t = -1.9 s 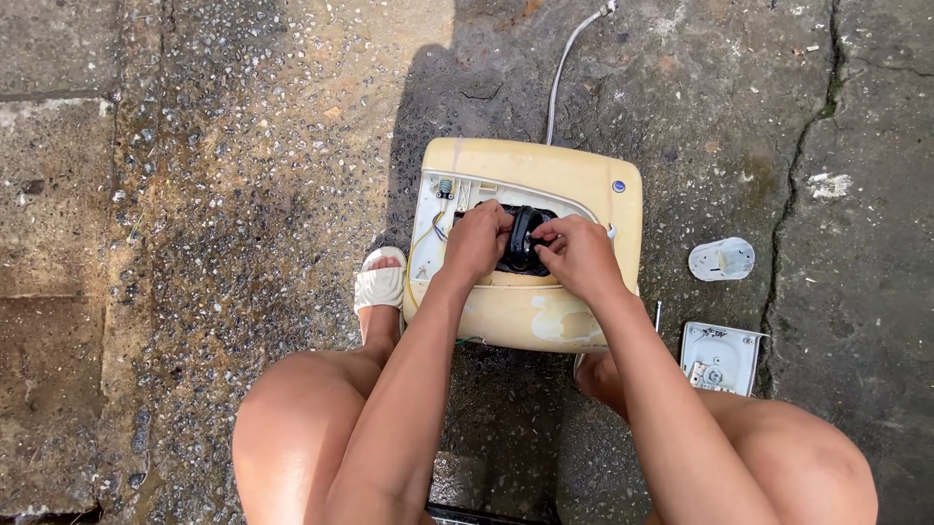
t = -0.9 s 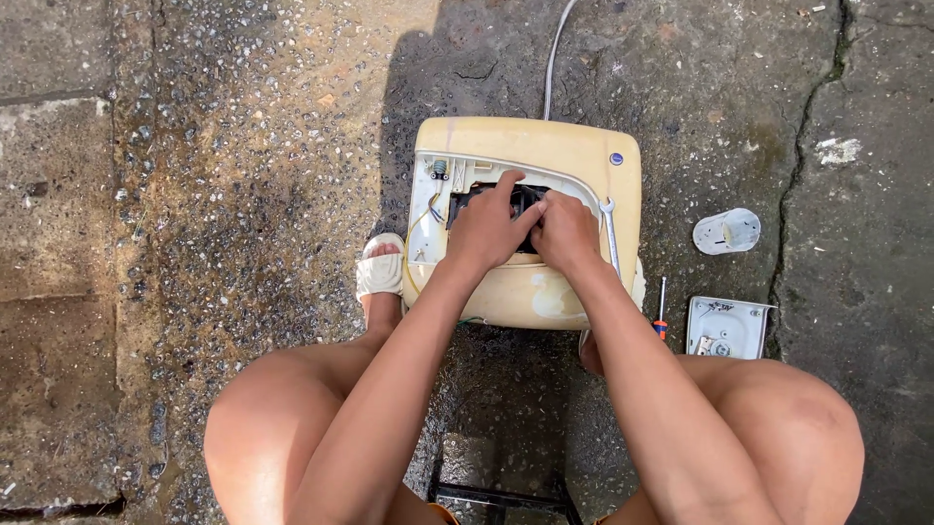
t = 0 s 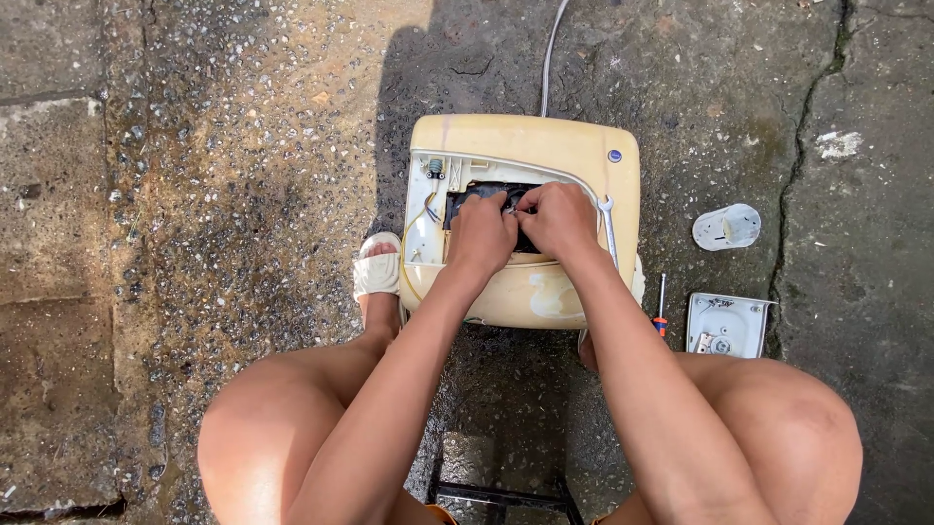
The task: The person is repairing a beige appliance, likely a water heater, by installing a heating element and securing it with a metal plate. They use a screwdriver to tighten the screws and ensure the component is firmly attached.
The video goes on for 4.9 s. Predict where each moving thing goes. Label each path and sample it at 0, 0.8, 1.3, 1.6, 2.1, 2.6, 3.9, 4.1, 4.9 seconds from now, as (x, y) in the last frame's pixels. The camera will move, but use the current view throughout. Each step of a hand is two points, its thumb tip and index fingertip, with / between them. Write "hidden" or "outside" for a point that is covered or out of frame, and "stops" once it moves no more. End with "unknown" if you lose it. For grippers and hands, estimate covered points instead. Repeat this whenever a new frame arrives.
heating element with black oval gasket: (512, 209) (526, 219) (528, 217) (534, 222) (525, 222) (521, 218) stops
left hand: (504, 213)/(504, 196) (510, 212)/(505, 204) (513, 198)/(509, 190) (534, 209)/(528, 203) (510, 232)/(513, 227) (525, 236)/(519, 230) (525, 241)/(516, 244) (522, 247)/(521, 240) (519, 247)/(508, 229)

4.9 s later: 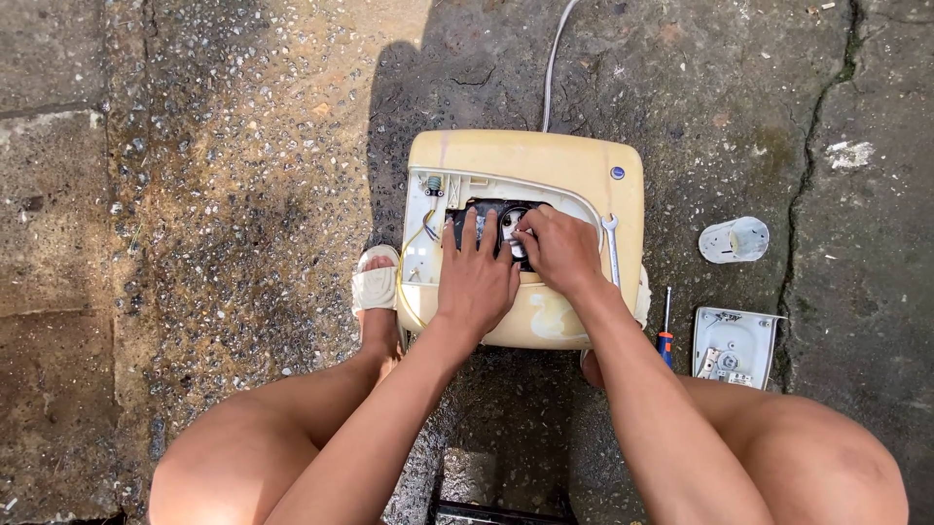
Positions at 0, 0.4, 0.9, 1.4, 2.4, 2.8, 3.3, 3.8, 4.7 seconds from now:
left hand: (518, 265)/(507, 245) (484, 234)/(491, 219) (510, 224)/(517, 215) (507, 221)/(509, 219) stops

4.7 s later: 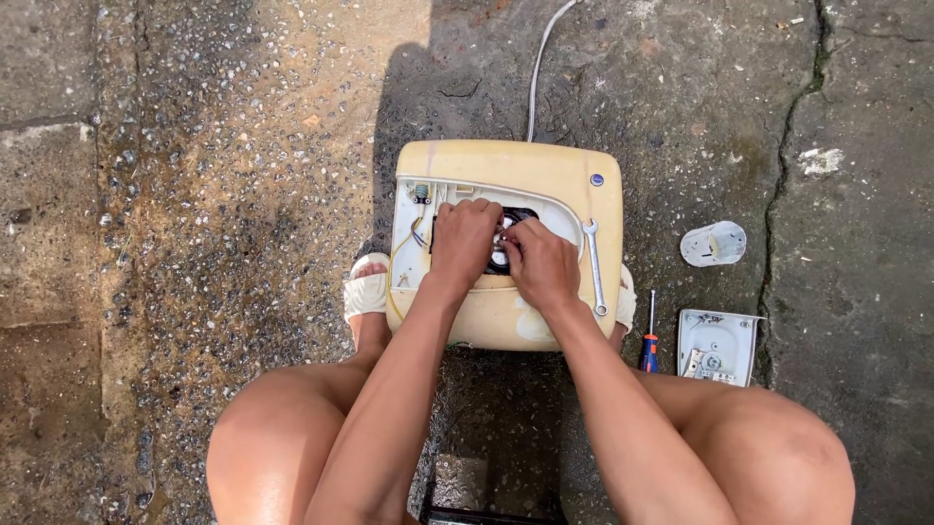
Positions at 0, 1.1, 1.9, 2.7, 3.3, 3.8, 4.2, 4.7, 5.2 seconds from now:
heating element with black oval gasket: (502, 241) (505, 243) (496, 239) (485, 238) (479, 240) (481, 239) (492, 238) (505, 238) (504, 239)
small metal nut: hidden hidden hidden hidden hidden hidden hidden (669, 260) (594, 246)
right hand: (507, 243)/(506, 238) (904, 361)/(894, 355) (718, 420)/(713, 415) (716, 325)/(717, 320) (721, 329)/(721, 322) (705, 319)/(706, 315) (705, 321)/(703, 320) (689, 263)/(684, 255) (556, 247)/(559, 249)

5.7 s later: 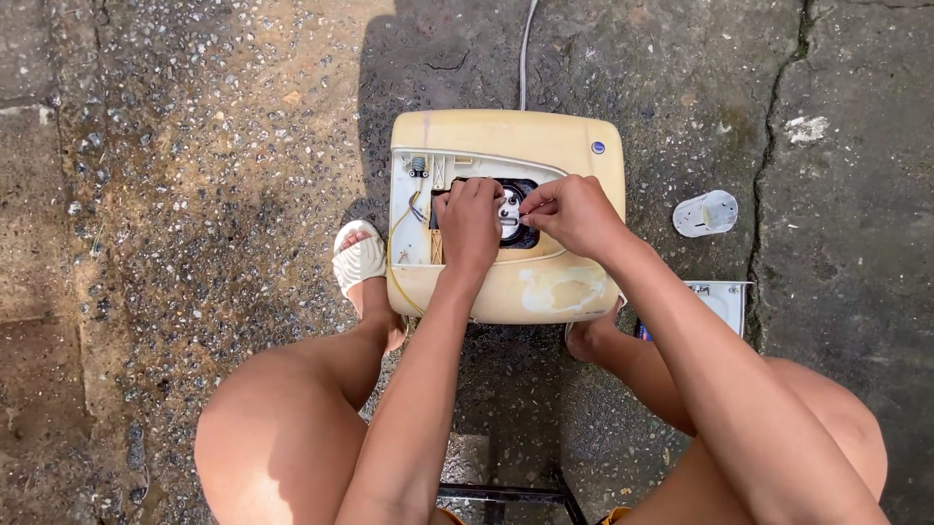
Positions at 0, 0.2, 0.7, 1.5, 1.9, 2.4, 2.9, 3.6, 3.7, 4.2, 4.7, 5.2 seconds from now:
flat metal clamp plate: (687, 335) (687, 335) (687, 335) (687, 335) (687, 335) (683, 338) (744, 302) (615, 211) (615, 211) (609, 211) (665, 208) (569, 230)
small metal nut: (530, 206) (503, 201) (510, 198) (553, 229) stops
right hand: (530, 221)/(522, 214) (518, 209)/(507, 205) (521, 202)/(514, 198) (928, 199)/(908, 206) (735, 360)/(727, 353) (695, 344)/(686, 332) (774, 295)/(770, 298) (672, 258)/(672, 259) (648, 247)/(650, 245) (604, 231)/(614, 233) (691, 216)/(677, 225) (580, 245)/(582, 251)

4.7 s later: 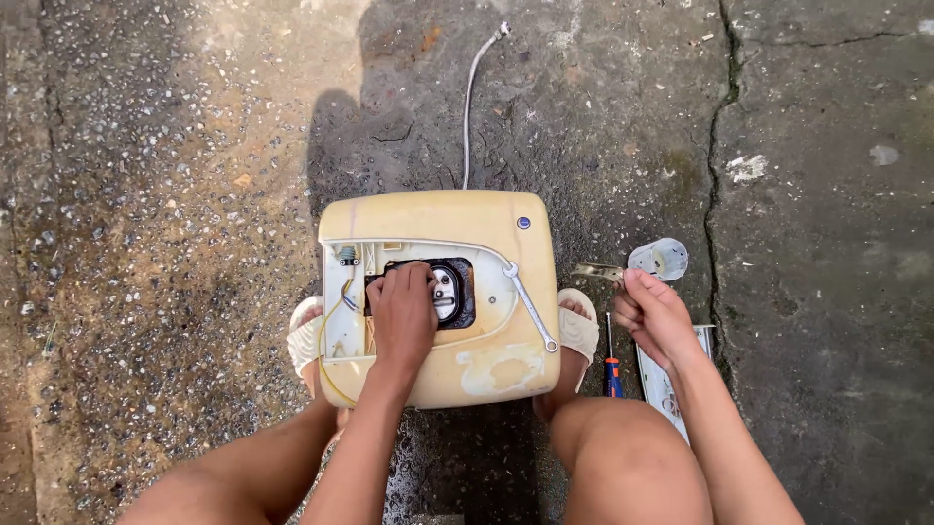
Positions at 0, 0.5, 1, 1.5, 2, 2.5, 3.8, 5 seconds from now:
flat metal clamp plate: (598, 271) (476, 324) (429, 309) (444, 297) stops
right hand: (627, 275)/(615, 285) (492, 338)/(497, 341) (453, 306)/(451, 311) (473, 289)/(468, 302) (471, 292)/(468, 306) (475, 290)/(472, 304) (462, 290)/(465, 299) (461, 303)/(467, 286)

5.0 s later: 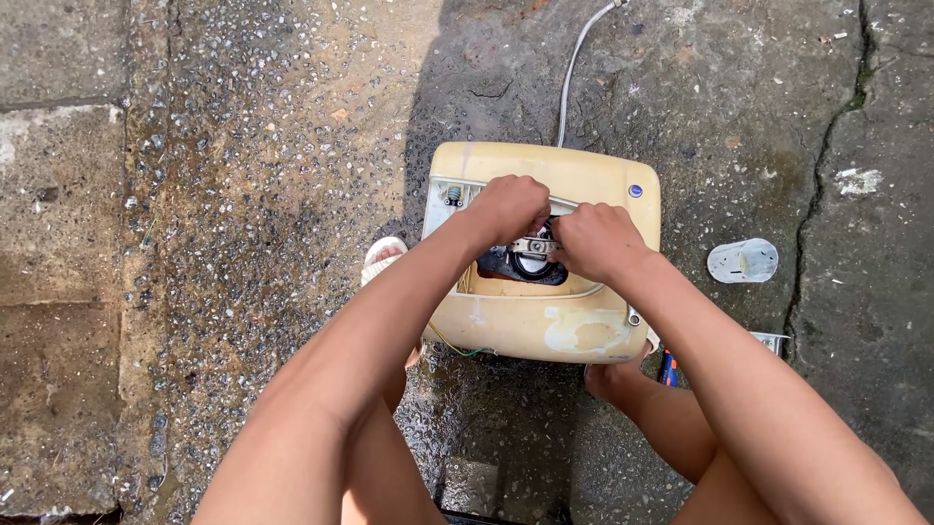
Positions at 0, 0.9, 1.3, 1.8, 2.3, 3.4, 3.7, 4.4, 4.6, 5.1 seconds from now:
right hand: (557, 256)/(564, 241) (574, 235)/(556, 220) (545, 243)/(535, 235) (542, 247)/(536, 237) (556, 249)/(550, 247) (560, 259)/(561, 244) (596, 241)/(592, 232) (591, 268)/(593, 262) (584, 264)/(578, 258) (545, 250)/(538, 251)

